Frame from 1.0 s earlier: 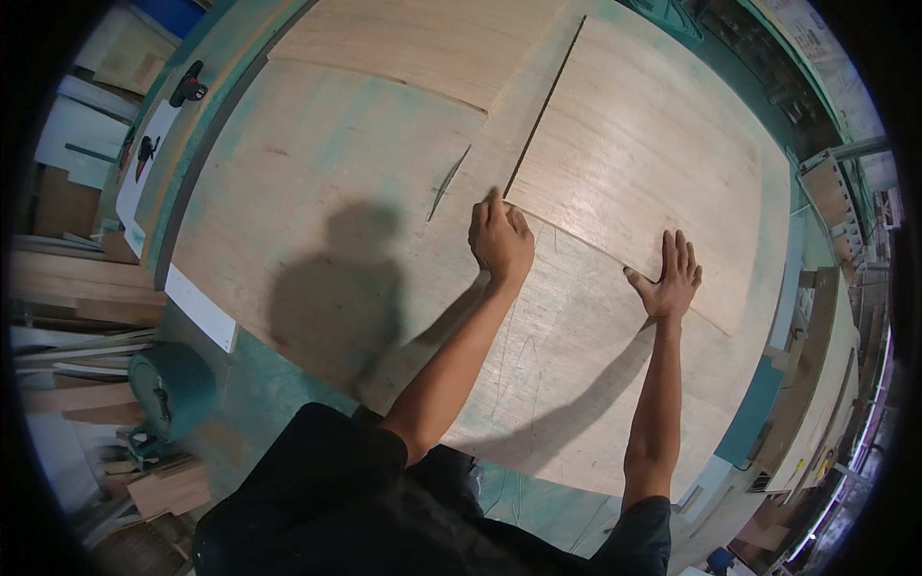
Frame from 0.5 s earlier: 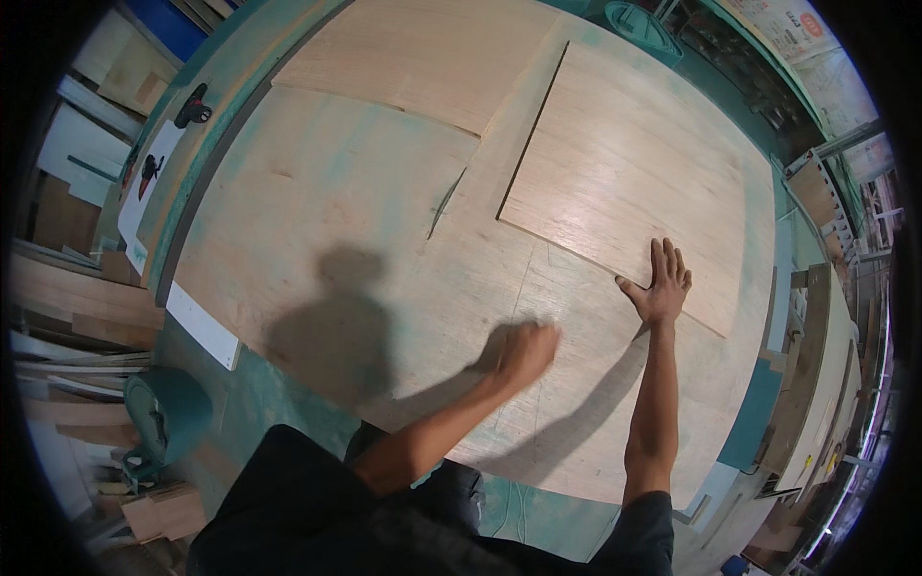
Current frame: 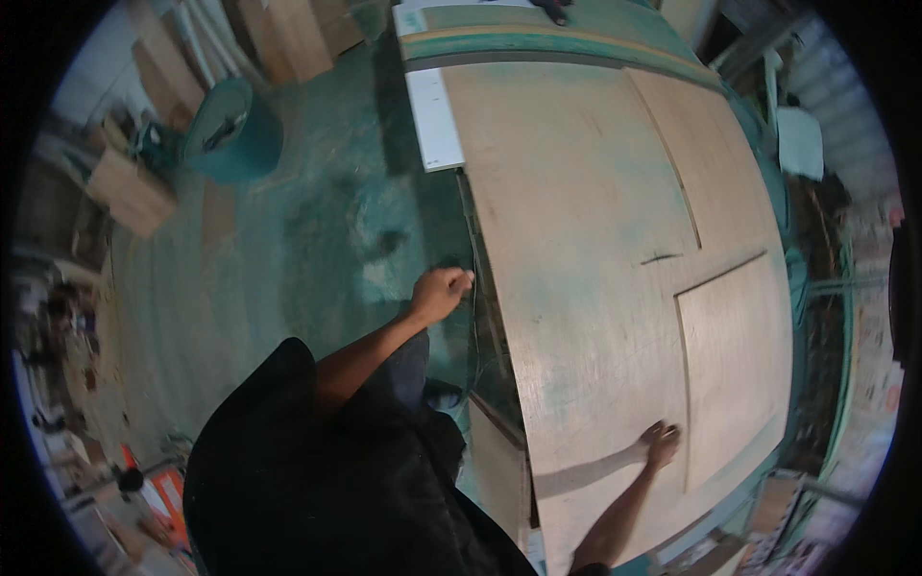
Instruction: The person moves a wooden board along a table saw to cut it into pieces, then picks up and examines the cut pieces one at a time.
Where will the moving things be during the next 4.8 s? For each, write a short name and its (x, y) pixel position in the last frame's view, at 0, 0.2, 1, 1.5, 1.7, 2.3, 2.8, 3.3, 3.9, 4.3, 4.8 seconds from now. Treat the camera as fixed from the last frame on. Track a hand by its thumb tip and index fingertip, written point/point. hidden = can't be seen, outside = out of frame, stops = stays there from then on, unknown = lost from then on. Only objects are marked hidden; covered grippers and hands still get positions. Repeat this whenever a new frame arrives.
smaller plywood panel: (735, 367) (735, 367) (735, 367) (735, 367) (735, 367) (731, 363) (717, 394) (653, 491) (681, 499) (694, 496) (694, 496)
thin wood sliver: (474, 288) (451, 297) hidden hidden hidden hidden hidden hidden hidden hidden hidden
left hand: (471, 274)/(464, 285) (441, 269)/(450, 272) (470, 194)/(471, 190) (568, 426)/(555, 421) (630, 408)/(646, 390) (623, 412)/(644, 394) (625, 412)/(644, 393) (566, 457)/(604, 419) (597, 502)/(624, 471) (545, 338)/(547, 331) (571, 157)/(567, 134)
right hand: (660, 423)/(677, 426) (613, 453)/(633, 453) (588, 452)/(605, 470) (586, 439)/(600, 455) (614, 461)/(615, 460) (711, 447)/(710, 466) (678, 477)/(675, 500) (579, 560)/(580, 575) (591, 543)/(601, 552) (580, 504)/(589, 504) (727, 273)/(731, 292)

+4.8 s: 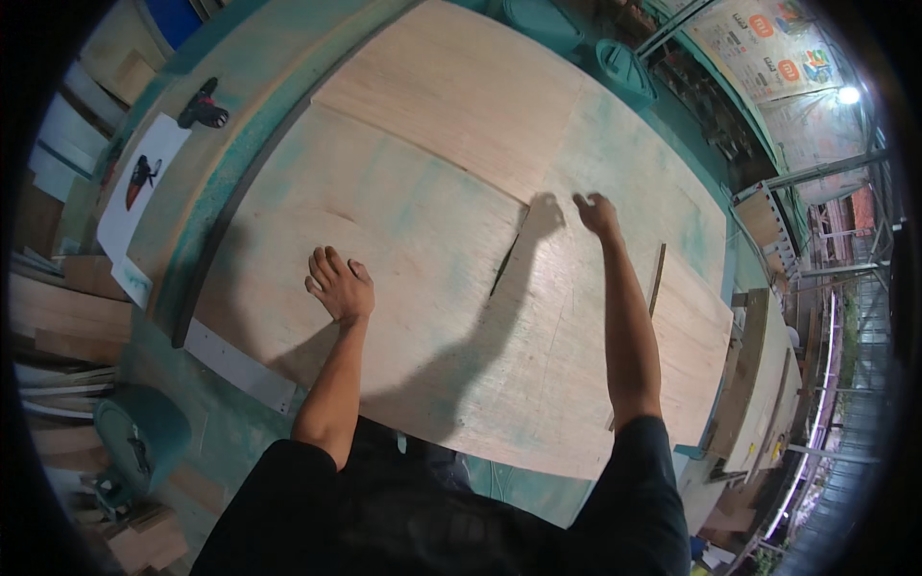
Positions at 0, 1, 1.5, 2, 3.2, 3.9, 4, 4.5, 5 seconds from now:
larger plywood panel: (454, 94) (457, 114) (478, 53) (504, 350) (519, 513) outside outside (564, 564) (561, 530)
left hand: (352, 261)/(329, 248) (355, 269)/(333, 256) (358, 259)/(337, 245) (269, 363)/(272, 353) (440, 463)/(448, 452) (421, 508)/(429, 509) (424, 518)/(431, 524) (418, 556)/(413, 552) (430, 536)/(427, 538)
right hand: (573, 193)/(589, 197) (555, 150)/(571, 175) (573, 57)/(574, 58) (642, 433)/(630, 406) outside outside outside (562, 562)/(568, 559) (563, 527)/(570, 524)

